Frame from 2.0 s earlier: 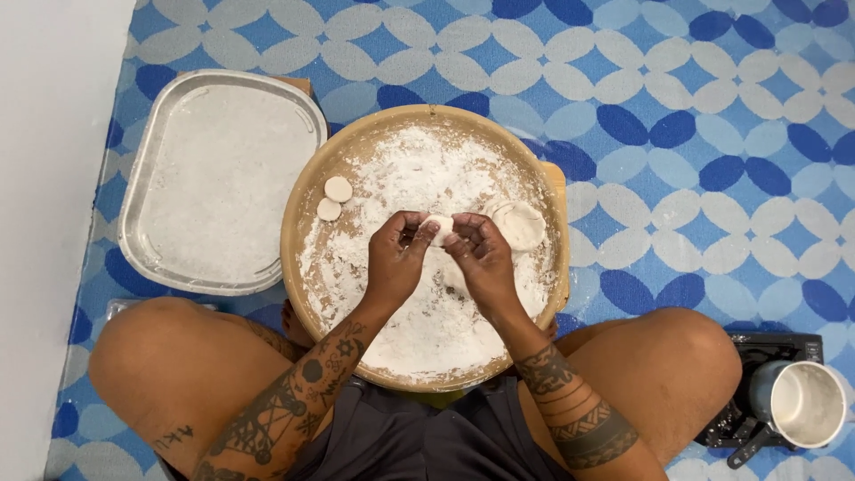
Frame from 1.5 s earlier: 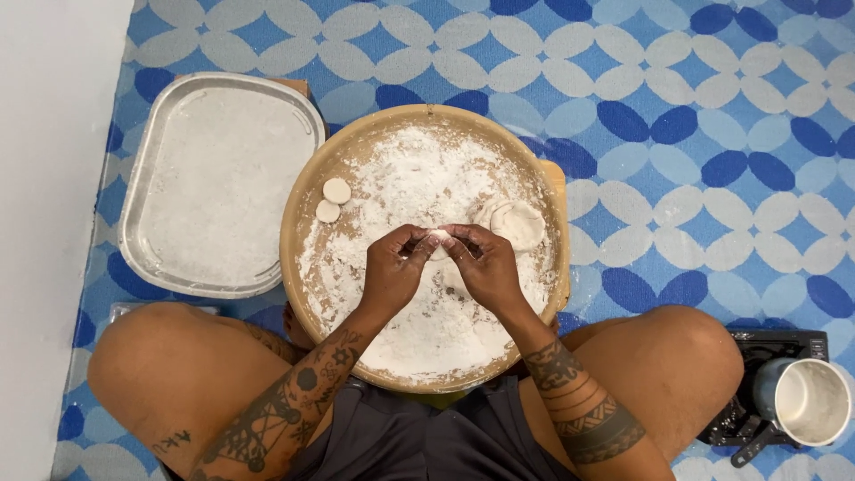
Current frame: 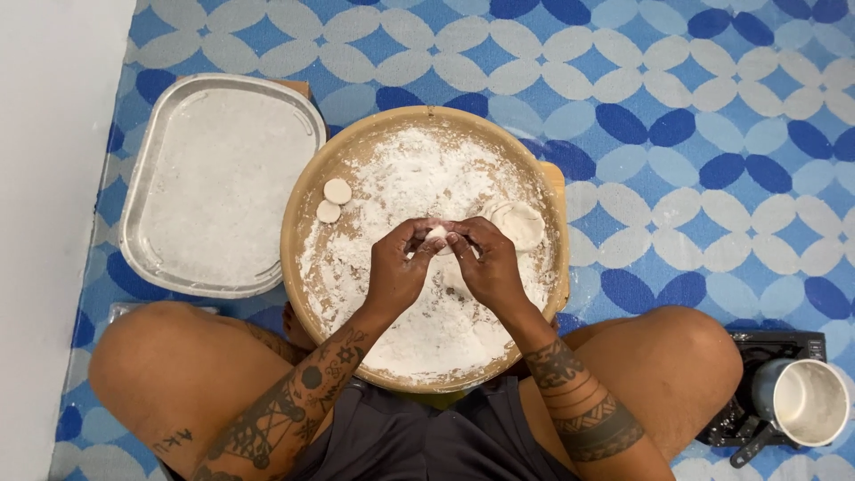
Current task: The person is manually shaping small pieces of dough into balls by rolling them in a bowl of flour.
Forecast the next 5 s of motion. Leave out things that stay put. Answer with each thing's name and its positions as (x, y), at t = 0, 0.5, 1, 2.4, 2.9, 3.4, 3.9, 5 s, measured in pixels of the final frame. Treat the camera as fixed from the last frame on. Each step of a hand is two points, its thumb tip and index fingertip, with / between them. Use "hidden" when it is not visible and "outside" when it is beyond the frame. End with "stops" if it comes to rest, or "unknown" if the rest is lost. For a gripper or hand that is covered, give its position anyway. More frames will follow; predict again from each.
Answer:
left hand: (442, 240)/(441, 220) (435, 231)/(438, 218) (437, 235)/(434, 221) (435, 229)/(436, 229) (431, 230)/(432, 227) (441, 236)/(444, 232) (437, 231)/(437, 236) (453, 257)/(443, 232)
right hand: (452, 236)/(446, 225) (452, 238)/(451, 217) (455, 238)/(461, 210) (446, 240)/(448, 221) (451, 238)/(461, 215) (451, 233)/(450, 234) (439, 254)/(448, 228) (451, 232)/(450, 237)

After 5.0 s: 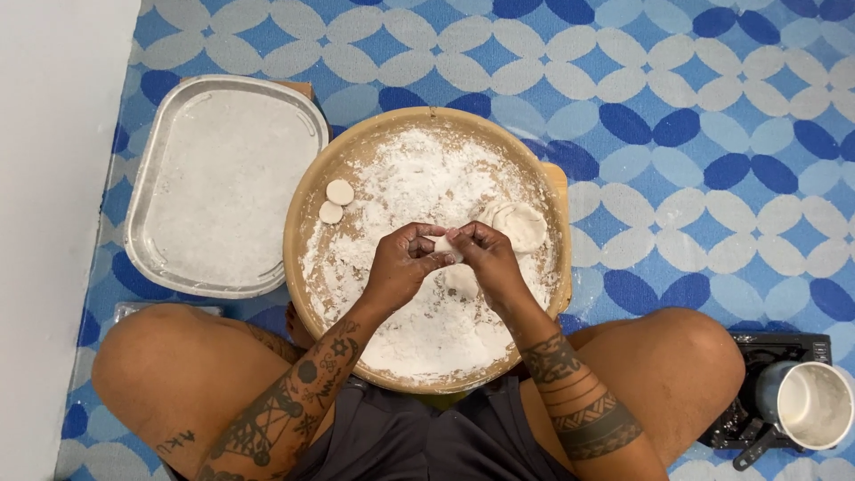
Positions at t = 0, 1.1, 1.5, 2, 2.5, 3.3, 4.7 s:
small round dough piece: (444, 243) (348, 183) stops
lump of white dough: (460, 278) (453, 272) (452, 270) (450, 252) (455, 253) (462, 249) (461, 233)
left hand: (453, 259)/(443, 234) (351, 191)/(344, 188) (339, 192)/(331, 185) (444, 273)/(445, 238) (449, 269)/(452, 245) (463, 266)/(460, 233) (443, 269)/(441, 264)
right hand: (451, 234)/(450, 239) (454, 298)/(459, 273) (449, 289)/(457, 269) (449, 269)/(453, 237) (449, 251)/(449, 259) (478, 232)/(464, 247) (449, 244)/(451, 238)

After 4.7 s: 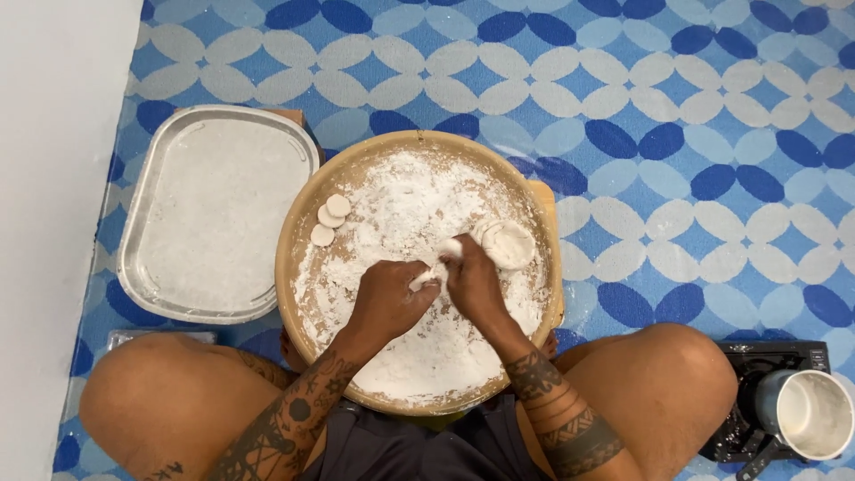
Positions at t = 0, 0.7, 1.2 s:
lump of white dough: (450, 250) (437, 264) (428, 273)
left hand: (432, 287)/(431, 282) (402, 251)/(409, 245) (359, 297)/(363, 275)
right hand: (438, 261)/(441, 255) (423, 300)/(426, 273) (428, 316)/(425, 294)

